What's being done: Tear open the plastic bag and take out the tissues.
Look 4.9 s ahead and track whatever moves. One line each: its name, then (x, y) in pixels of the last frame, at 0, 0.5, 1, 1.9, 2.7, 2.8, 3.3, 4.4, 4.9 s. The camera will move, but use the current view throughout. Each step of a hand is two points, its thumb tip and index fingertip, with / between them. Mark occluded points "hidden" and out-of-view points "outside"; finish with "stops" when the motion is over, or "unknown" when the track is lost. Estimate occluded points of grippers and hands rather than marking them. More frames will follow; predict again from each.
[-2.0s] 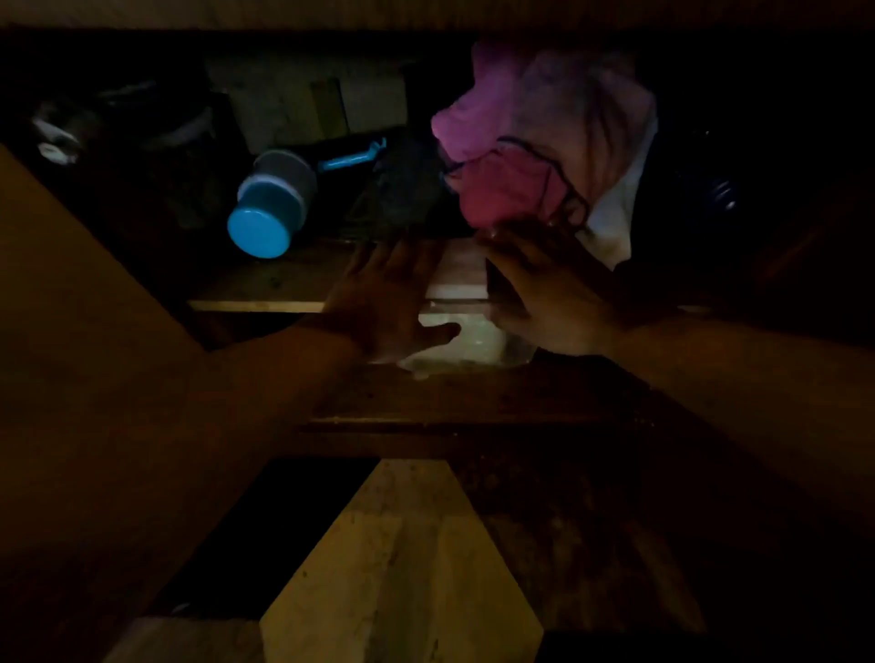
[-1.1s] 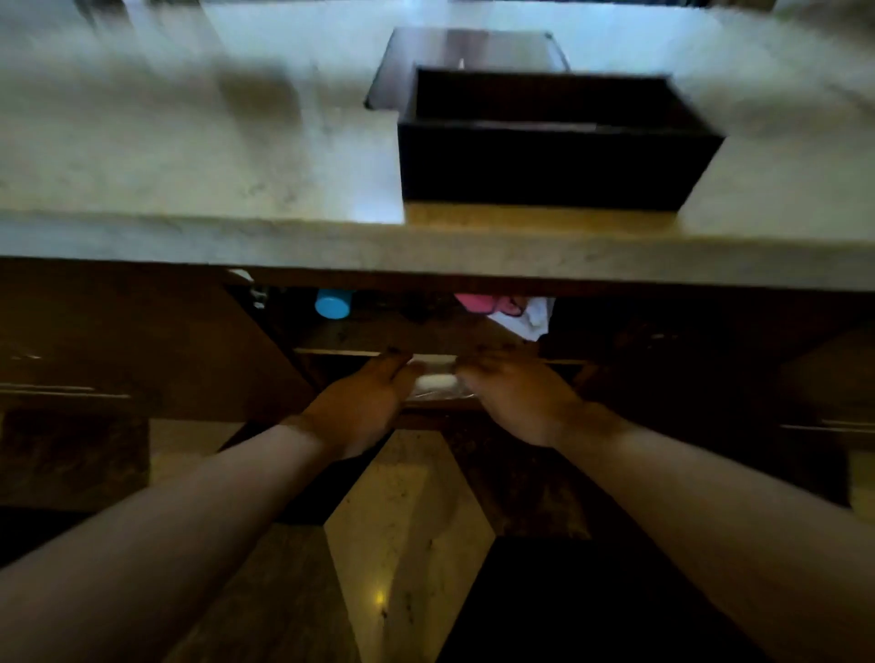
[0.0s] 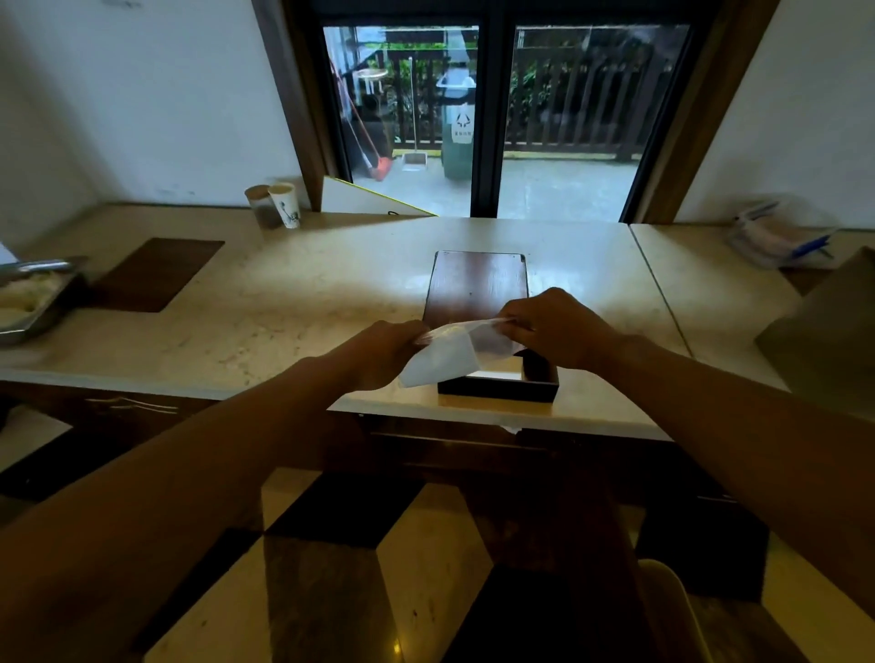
clear plastic zip bag: (459, 350) (458, 334) (424, 325) (416, 328) (413, 331) (414, 333) (417, 333) (422, 345) (420, 336)
stack of white tissues: (440, 360) (437, 358) (420, 342) (410, 339) (414, 341) (415, 342) (416, 344) (421, 353) (418, 343)
left hand: (421, 343)/(425, 347) (416, 334)/(402, 353) (406, 327)/(400, 341) (405, 314)/(404, 320) (414, 312)/(413, 327) (414, 313)/(414, 327) (412, 321)/(417, 326) (415, 337)/(417, 346) (416, 319)/(419, 331)
right hand: (502, 323)/(505, 329) (483, 294)/(492, 313) (436, 297)/(438, 311) (417, 315)/(412, 318) (414, 321)/(417, 324) (415, 322)/(417, 326) (416, 323)/(417, 327) (418, 343)/(425, 343) (421, 318)/(425, 329)

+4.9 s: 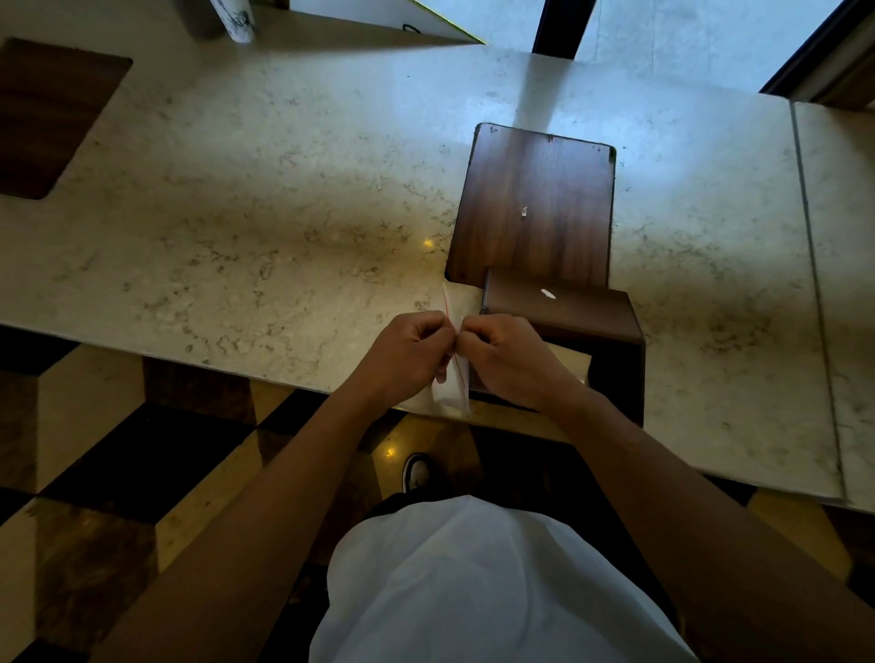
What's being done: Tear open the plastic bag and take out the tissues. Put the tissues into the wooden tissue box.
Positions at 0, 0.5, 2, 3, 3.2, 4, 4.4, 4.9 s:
clear plastic zip bag: (451, 369) (459, 340) (461, 335) (517, 370) (523, 372) (497, 363) (426, 334) (401, 331)
stack of white tissues: (448, 383) (451, 347) (457, 343) (482, 375) (493, 377) (506, 351) (539, 329) (555, 322)
left hand: (446, 331)/(450, 357) (413, 330)/(386, 353) (437, 307)/(428, 343) (472, 353)/(472, 340) (486, 355)/(483, 339) (457, 339)/(457, 332) (393, 320)/(394, 313) (377, 343)/(382, 341)
right hand: (457, 332)/(463, 363) (505, 314)/(529, 336) (464, 347)/(476, 329) (541, 381)/(532, 354) (545, 378)/(537, 358) (542, 346)/(541, 332) (578, 325)/(573, 315) (590, 329)/(593, 321)

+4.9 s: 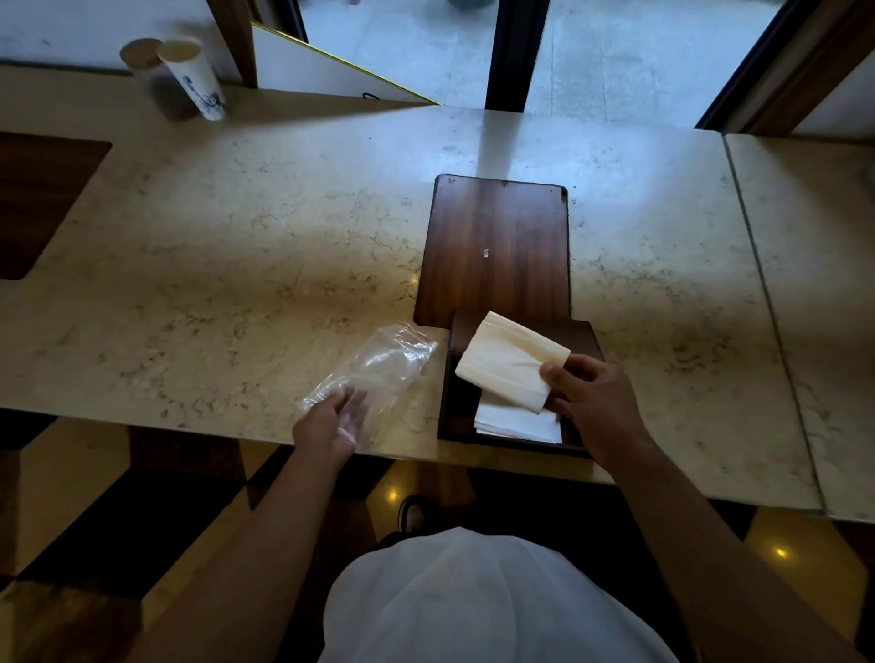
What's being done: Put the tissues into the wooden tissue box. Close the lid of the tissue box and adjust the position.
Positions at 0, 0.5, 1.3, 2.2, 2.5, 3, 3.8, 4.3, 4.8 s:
clear plastic zip bag: (372, 379) (398, 370) (437, 355) stops
stack of white tissues: (511, 361) (506, 373) (501, 381) (522, 407) (518, 408) (518, 410) (518, 410) (518, 410) hidden
wooden tissue box with hinged lid: (520, 390) (520, 390) (520, 390) (520, 390) (520, 390) (520, 390) (533, 367) (538, 398) (534, 403)
left hand: (349, 393)/(354, 390) (377, 397)/(388, 425) (469, 343)/(498, 369) (487, 396)/(488, 401) (486, 394)/(482, 402) (488, 365)/(484, 372) (452, 297)/(458, 307) (447, 357)/(443, 359) (447, 389)/(445, 383)
right hand: (546, 365)/(548, 357) (541, 376)/(544, 367) (541, 381)/(536, 373) (558, 406)/(559, 393) (554, 403)/(565, 393) (570, 376)/(574, 384) (617, 327)/(609, 334) (627, 379)/(622, 383) (622, 404)/(611, 411)

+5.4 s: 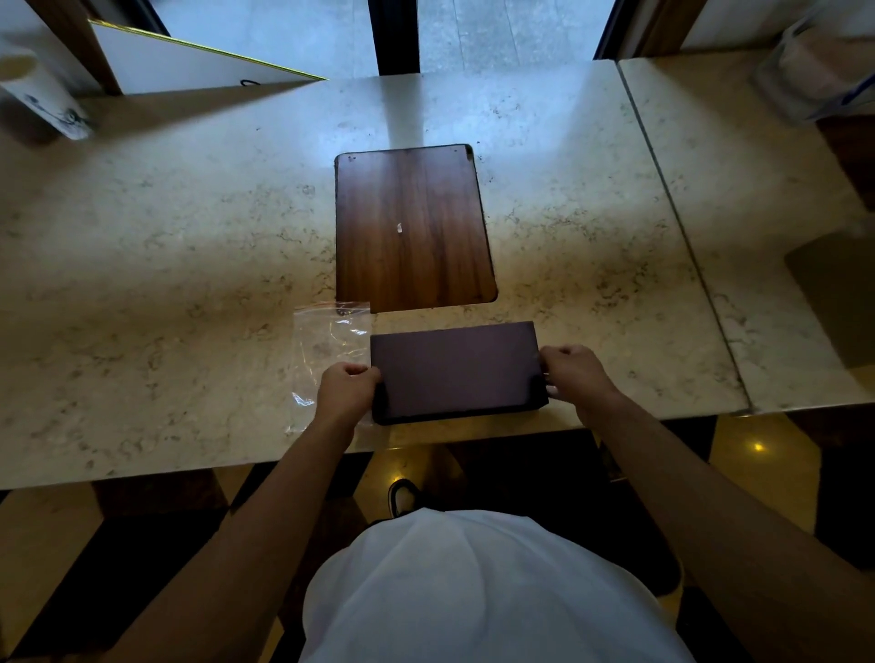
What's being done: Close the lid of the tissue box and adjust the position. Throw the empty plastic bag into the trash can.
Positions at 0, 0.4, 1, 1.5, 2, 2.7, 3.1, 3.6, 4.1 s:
wooden tissue box with hinged lid: (457, 372) (458, 372) (461, 334) (455, 365) (462, 363) (457, 361) (443, 362) stops
left hand: (376, 373)/(377, 375) (385, 317)/(383, 371) (364, 298)/(363, 309) (376, 351)/(365, 343) (383, 346)/(372, 340) (374, 345)/(366, 337) (362, 345)/(355, 338) (349, 344)/(351, 343) (285, 353)/(286, 353)
right hand: (540, 353)/(536, 364) (536, 306)/(527, 360) (548, 283)/(543, 297) (534, 344)/(527, 323) (539, 345)/(532, 325) (533, 339)/(530, 322) (520, 339)/(521, 322) (489, 323)/(501, 295) (368, 323)/(372, 299)

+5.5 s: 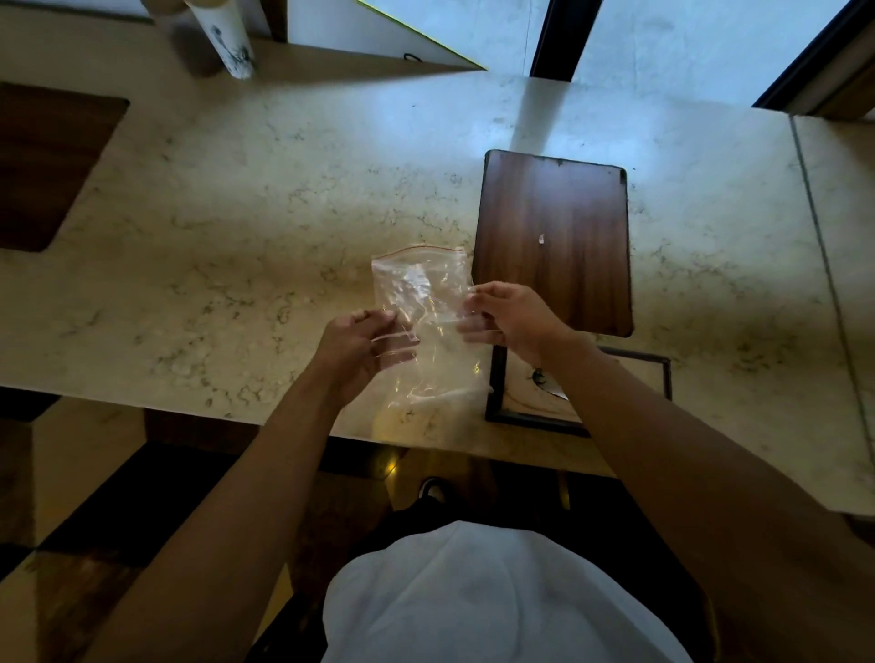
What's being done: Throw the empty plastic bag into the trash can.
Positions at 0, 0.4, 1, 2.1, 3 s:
clear plastic zip bag: (427, 325) (476, 341) (649, 380) outside (677, 603)
left hand: (394, 320)/(401, 322) (450, 339)/(453, 344) (587, 348)/(618, 354) outside (676, 577)/(682, 584)
right hand: (468, 300)/(462, 306) (527, 331)/(515, 330) (710, 390)/(708, 378) outside (678, 621)/(678, 621)

